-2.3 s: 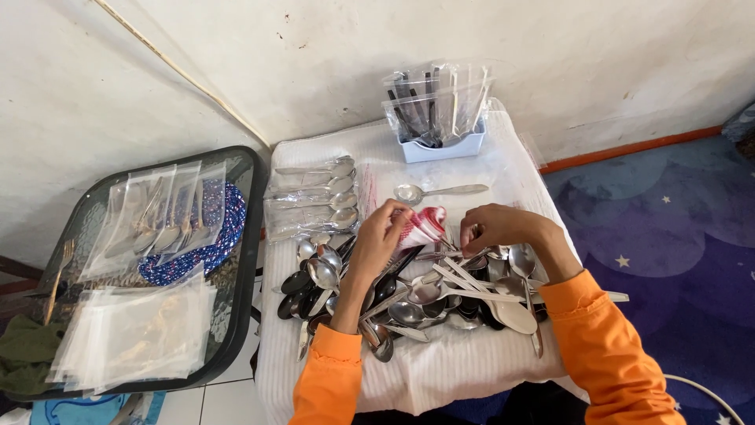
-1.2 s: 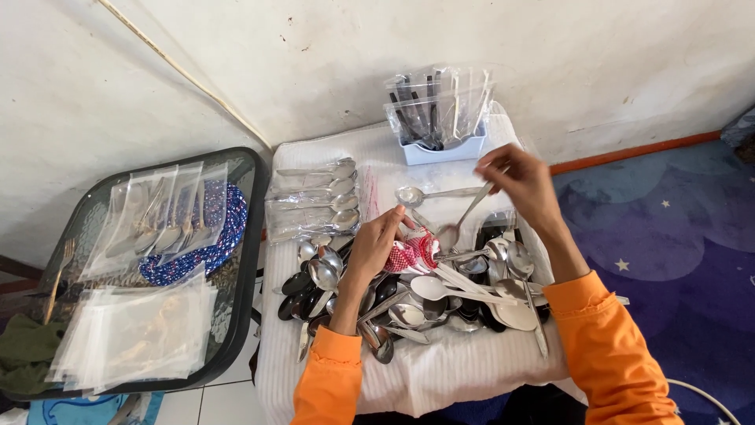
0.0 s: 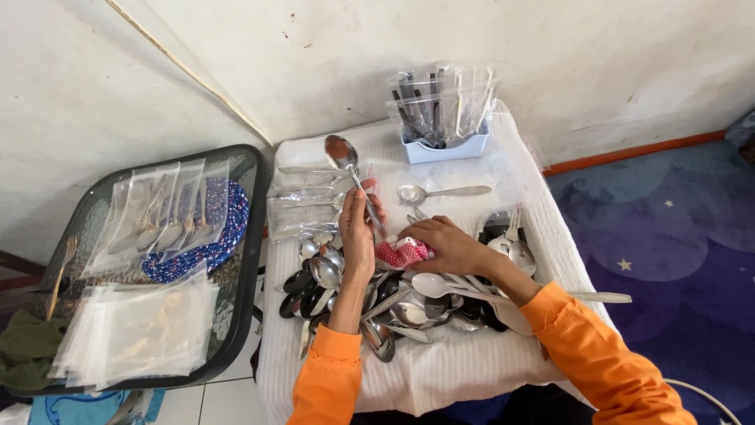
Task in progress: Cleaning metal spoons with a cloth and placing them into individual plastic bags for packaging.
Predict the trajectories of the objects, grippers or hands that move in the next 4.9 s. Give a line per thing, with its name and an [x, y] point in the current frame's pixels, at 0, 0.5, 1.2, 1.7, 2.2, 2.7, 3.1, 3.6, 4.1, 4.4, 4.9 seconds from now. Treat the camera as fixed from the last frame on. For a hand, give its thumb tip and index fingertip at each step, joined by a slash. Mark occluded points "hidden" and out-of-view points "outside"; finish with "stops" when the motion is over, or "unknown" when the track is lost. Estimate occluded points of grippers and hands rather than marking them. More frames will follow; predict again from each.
red and white checkered cloth: [402, 251] [442, 191] [472, 176] [461, 183] [457, 186] [449, 179] [433, 194] [436, 192] [443, 189] [444, 187] [441, 197]
metal spoon: [359, 184] [367, 178] [428, 199] [425, 205] [423, 203] [423, 202] [419, 205] [419, 205] [424, 206] [428, 209] [424, 213]
left hand: [359, 193]/[373, 184] [369, 193]/[376, 177] [417, 219]/[426, 202] [420, 218]/[431, 211] [418, 216]/[429, 211] [418, 215]/[429, 210] [414, 213]/[424, 209] [413, 215]/[425, 211] [417, 218]/[430, 213] stops
right hand: [408, 270]/[403, 239] [430, 209]/[439, 180] [461, 175]/[466, 158] [447, 188]/[449, 157] [450, 181]/[453, 152] [446, 189]/[447, 152] [431, 209]/[421, 190] [436, 203]/[424, 188] [443, 199]/[433, 183] [443, 198]/[432, 179] [436, 204]/[423, 190]

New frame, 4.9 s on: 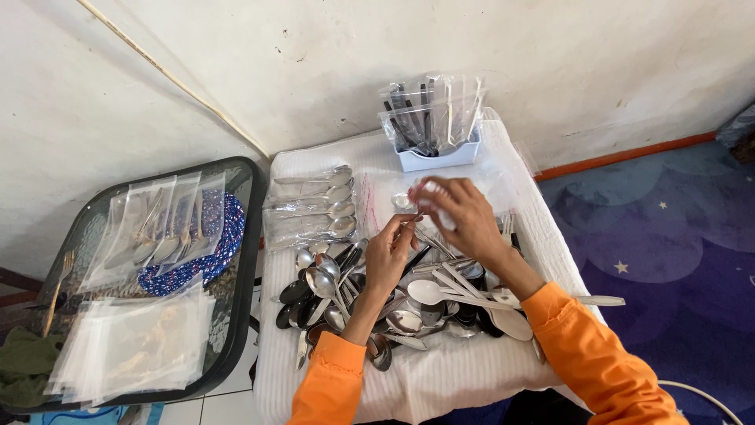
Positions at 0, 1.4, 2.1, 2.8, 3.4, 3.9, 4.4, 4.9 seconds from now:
red and white checkered cloth: [433, 201] [451, 181] [427, 205] [428, 195] [421, 208] stops
metal spoon: [416, 217] [425, 208] [401, 204] [414, 211] stops
left hand: [412, 226]/[421, 222] [410, 223]/[420, 224] [401, 220]/[405, 216] [414, 224]/[417, 221] stops
right hand: [429, 208]/[415, 194] [445, 190]/[441, 169] [430, 212]/[413, 199] [431, 203]/[415, 188] [420, 214]/[412, 201] stops

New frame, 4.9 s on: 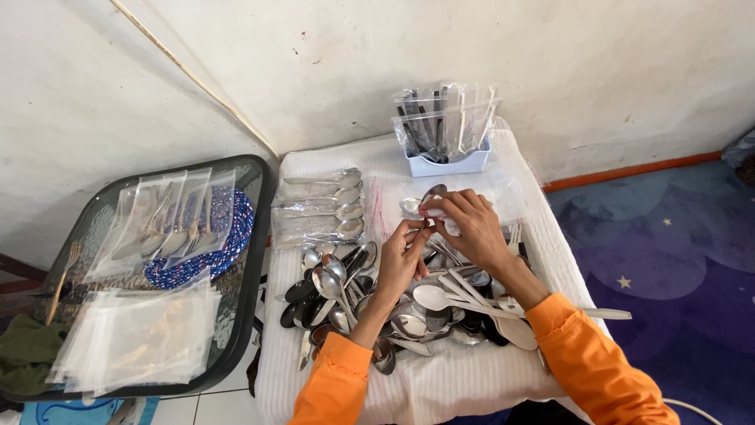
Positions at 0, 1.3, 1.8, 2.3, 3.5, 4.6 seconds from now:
red and white checkered cloth: [436, 216] [440, 213] [438, 213] [445, 200] [434, 214] [439, 207]
left hand: [426, 234]/[428, 230] [426, 232]/[429, 227] [426, 232]/[428, 228] [422, 228]/[427, 219] [418, 223]/[425, 207] [422, 225]/[427, 207]

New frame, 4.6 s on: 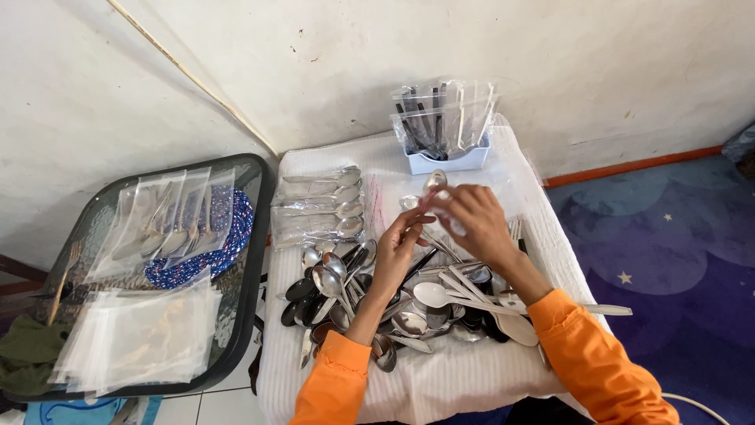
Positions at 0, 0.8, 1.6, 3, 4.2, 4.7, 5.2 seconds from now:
red and white checkered cloth: [439, 205] [455, 200] [464, 186] [477, 181] [451, 195] [444, 205] [441, 206]
metal spoon: [425, 207] [434, 213] [440, 213] [443, 209] [430, 209] stops
left hand: [422, 223]/[427, 206] [425, 229]/[437, 214] [425, 234]/[438, 217] [430, 230]/[439, 214] [431, 232]/[432, 214] stops
right hand: [438, 212]/[428, 201] [443, 207]/[443, 191] [451, 193]/[456, 173] [462, 184]/[473, 165] [457, 202]/[446, 181] [446, 211]/[436, 193] [442, 210]/[433, 193]

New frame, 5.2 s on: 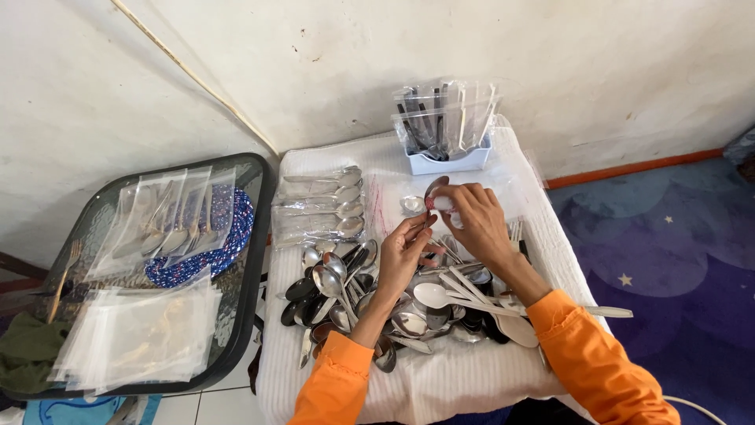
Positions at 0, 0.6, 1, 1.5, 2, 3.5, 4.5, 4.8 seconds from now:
red and white checkered cloth: [442, 205] [449, 200] [424, 232] [433, 214] [443, 206] [482, 184] [467, 189] [445, 210]
metal spoon: [429, 210] [431, 213] [411, 209] [421, 212] [434, 212] [425, 207] [442, 213] [435, 220]
left hand: [429, 231]/[429, 213] [429, 228]/[434, 216] [396, 214]/[408, 202] [413, 218]/[423, 211] [431, 231]/[436, 214] [423, 225]/[424, 203] [432, 236]/[444, 214] [428, 236]/[437, 215]
right hand: [443, 210]/[434, 192] [448, 207]/[440, 187] [420, 240]/[415, 222] [430, 222]/[426, 201] [444, 211]/[436, 194] [471, 187]/[478, 170] [461, 196]/[461, 174] [442, 214]/[434, 200]

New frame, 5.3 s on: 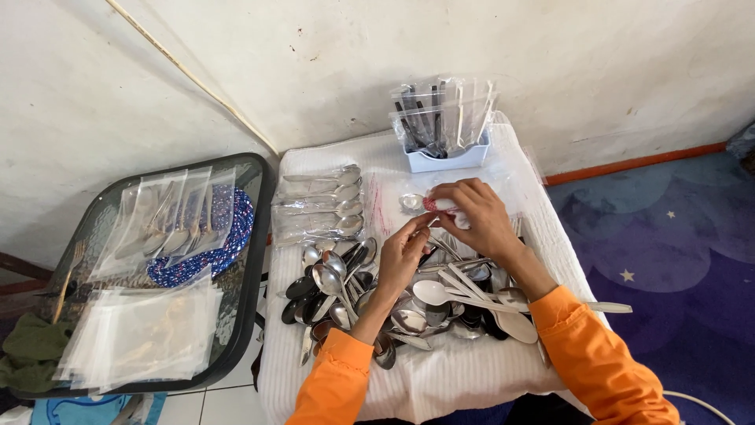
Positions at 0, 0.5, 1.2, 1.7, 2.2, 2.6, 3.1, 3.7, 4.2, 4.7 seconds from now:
red and white checkered cloth: [444, 208] [444, 207] [447, 202] [441, 213] [446, 206] [459, 194] [448, 201] [429, 218] [423, 252] [430, 221]
metal spoon: [433, 221] [433, 221] [426, 209] [429, 214] [431, 216] [439, 216] [430, 212] [418, 220] [403, 212] [419, 222]
left hand: [428, 234]/[436, 216] [428, 234]/[437, 218] [422, 223]/[429, 206] [424, 229]/[432, 213] [424, 229]/[434, 214] [426, 230]/[439, 216] [426, 225]/[432, 207] [409, 222]/[413, 204] [394, 215]/[398, 198] [413, 222]/[416, 207]
right hand: [440, 213]/[432, 196] [439, 213]/[431, 198] [441, 208]/[438, 190] [439, 216]/[431, 201] [439, 212]/[434, 194] [450, 204]/[450, 182] [445, 206]/[436, 192] [431, 222]/[420, 206] [416, 255]/[414, 248] [432, 226]/[421, 209]

